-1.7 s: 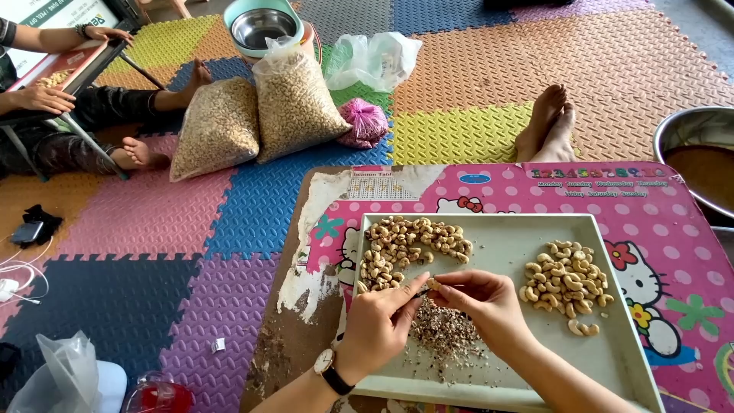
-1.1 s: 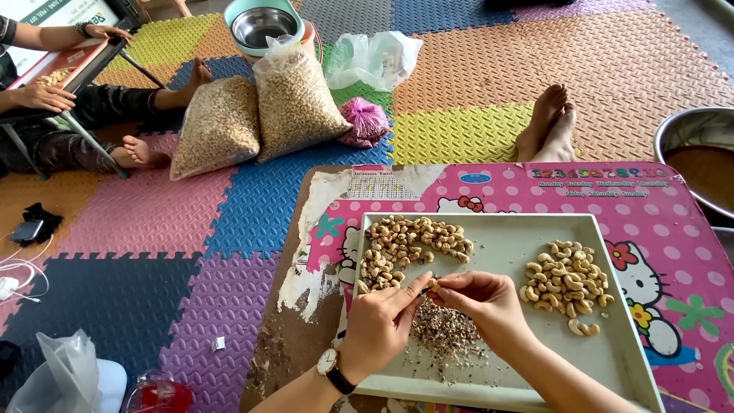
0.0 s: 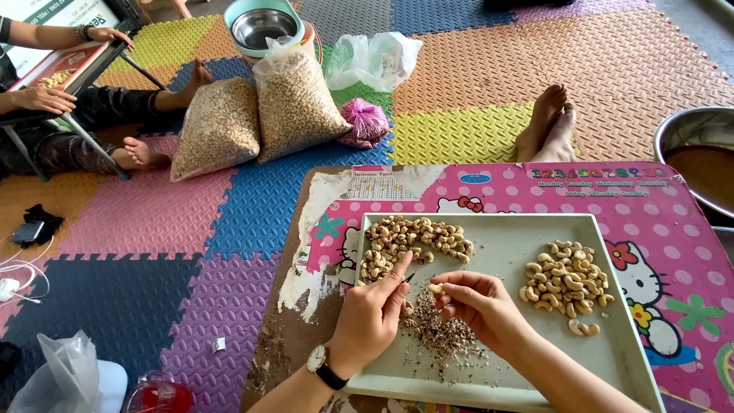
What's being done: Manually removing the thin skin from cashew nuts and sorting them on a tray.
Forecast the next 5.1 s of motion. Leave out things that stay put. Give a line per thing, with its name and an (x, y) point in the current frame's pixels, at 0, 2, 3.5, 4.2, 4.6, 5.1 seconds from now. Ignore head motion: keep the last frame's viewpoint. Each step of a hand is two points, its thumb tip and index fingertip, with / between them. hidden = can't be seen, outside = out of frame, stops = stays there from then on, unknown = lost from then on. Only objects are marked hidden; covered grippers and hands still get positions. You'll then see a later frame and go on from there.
small black-handled peeling knife: (406, 281) (391, 291) (389, 306) (383, 306) (390, 309) (397, 309)
cashew nut: hidden hidden (418, 295) (403, 305) (412, 307) (416, 303)
left hand: (406, 288)/(409, 250) (396, 294)/(387, 299) (404, 308)/(409, 297) (408, 315)/(410, 307) (408, 323)/(411, 309) (408, 316)/(410, 305)
right hand: (449, 287)/(435, 281) (449, 267)/(423, 254) (426, 303)/(417, 287) (420, 318)/(412, 295) (426, 324)/(417, 300) (422, 316)/(416, 294)

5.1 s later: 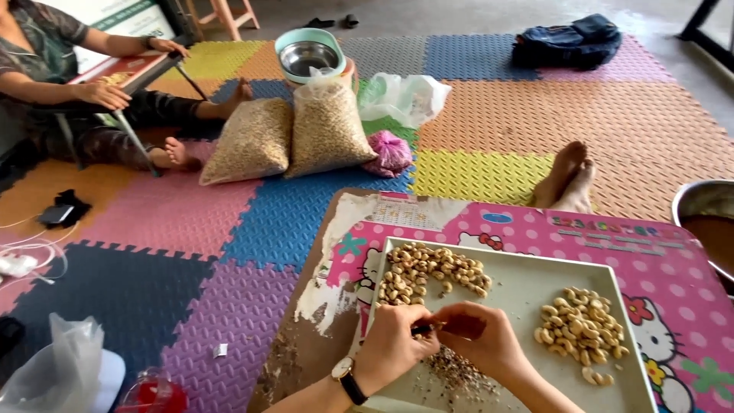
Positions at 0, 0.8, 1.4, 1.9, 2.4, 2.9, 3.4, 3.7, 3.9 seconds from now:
cashew nut: (436, 326) (443, 314) (445, 314) (446, 314) (442, 317) (439, 336) stops
left hand: (432, 337)/(435, 326) (421, 323)/(424, 315) (424, 325)/(423, 323) (434, 317)/(425, 312) (438, 323)/(436, 315) (431, 342)/(436, 330) (433, 345)/(437, 339) (430, 342)/(435, 335) (431, 341)/(430, 338)
right hand: (441, 340)/(436, 318) (457, 319)/(446, 311) (461, 313)/(446, 306) (462, 311)/(452, 312) (455, 317)/(448, 312) (446, 328)/(440, 325) (446, 334)/(440, 331) (444, 340)/(436, 328) (442, 343)/(437, 330)

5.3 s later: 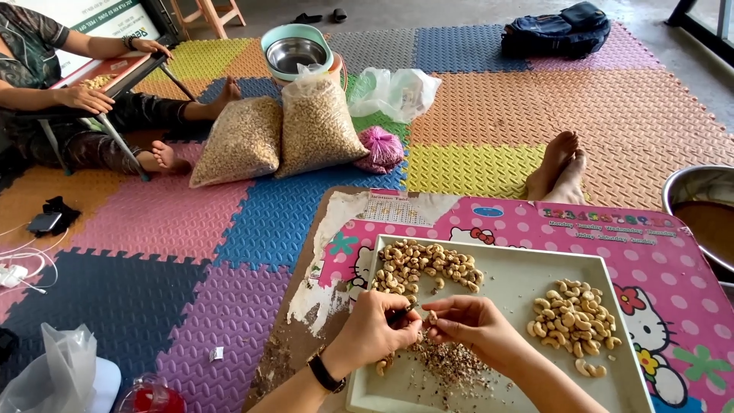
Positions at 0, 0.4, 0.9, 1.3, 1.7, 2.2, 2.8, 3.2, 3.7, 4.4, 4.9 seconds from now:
small black-handled peeling knife: (399, 314) (407, 323) (424, 317) (417, 307) (417, 314) (423, 311) (415, 310) (421, 310) (428, 314) stops
cashew nut: (432, 318) (435, 313) (440, 310) (438, 299) (439, 303) (440, 306) (444, 303) (445, 303) (442, 307) stops
left hand: (417, 330)/(419, 328) (423, 328)/(428, 314) (421, 323)/(441, 286) (419, 314)/(428, 293) (421, 323)/(436, 291) (416, 323)/(435, 291) (421, 317)/(429, 305) (422, 319)/(427, 306) (422, 328)/(430, 311) (422, 320)/(436, 286) (415, 325)/(441, 292)
right hand: (440, 326)/(426, 309) (449, 313)/(435, 303) (451, 308)/(438, 300) (450, 305)/(441, 295) (445, 315)/(443, 298) (445, 318)/(444, 301) (450, 313)/(444, 299) (457, 304)/(442, 293) (453, 303)/(436, 295) (452, 307)/(440, 295) (452, 313)/(441, 305)

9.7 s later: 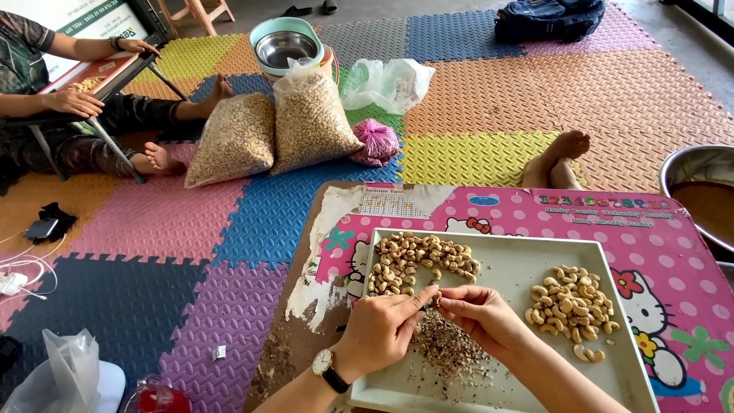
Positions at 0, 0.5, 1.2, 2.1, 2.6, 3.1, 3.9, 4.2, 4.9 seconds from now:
small black-handled peeling knife: (425, 305) (426, 305) (424, 304) (426, 306) (418, 307) (414, 315) stops
left hand: (416, 314)/(434, 283) (414, 315)/(434, 284) (411, 312)/(435, 285) (409, 311)/(437, 283) (402, 312)/(430, 284) (406, 317)/(416, 307) (412, 316)/(409, 316) (413, 316)/(412, 312) (411, 325)/(420, 311)
right hand: (452, 303)/(446, 295) (452, 302)/(445, 295) (450, 303)/(442, 294) (449, 304)/(437, 289) (443, 306)/(436, 286) stops

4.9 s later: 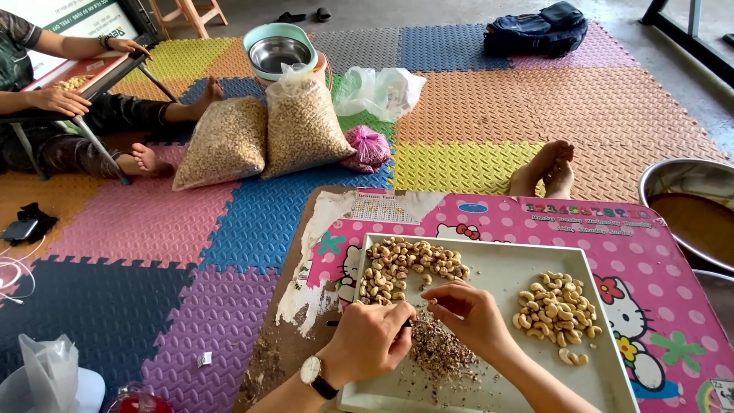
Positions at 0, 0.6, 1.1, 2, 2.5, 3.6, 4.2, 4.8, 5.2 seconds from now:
small black-handled peeling knife: (406, 322) (401, 308) (418, 308) stops
left hand: (403, 328)/(412, 314) (417, 314)/(416, 295) (410, 318)/(426, 287) (398, 322)/(423, 290) (396, 321)/(424, 291) (400, 324)/(425, 296) (407, 321)/(425, 289) stops
right hand: (431, 313)/(423, 298) (440, 301)/(431, 286) (438, 305)/(433, 289) (435, 309)/(431, 291) (435, 308)/(431, 293) (428, 312)/(427, 287) stops

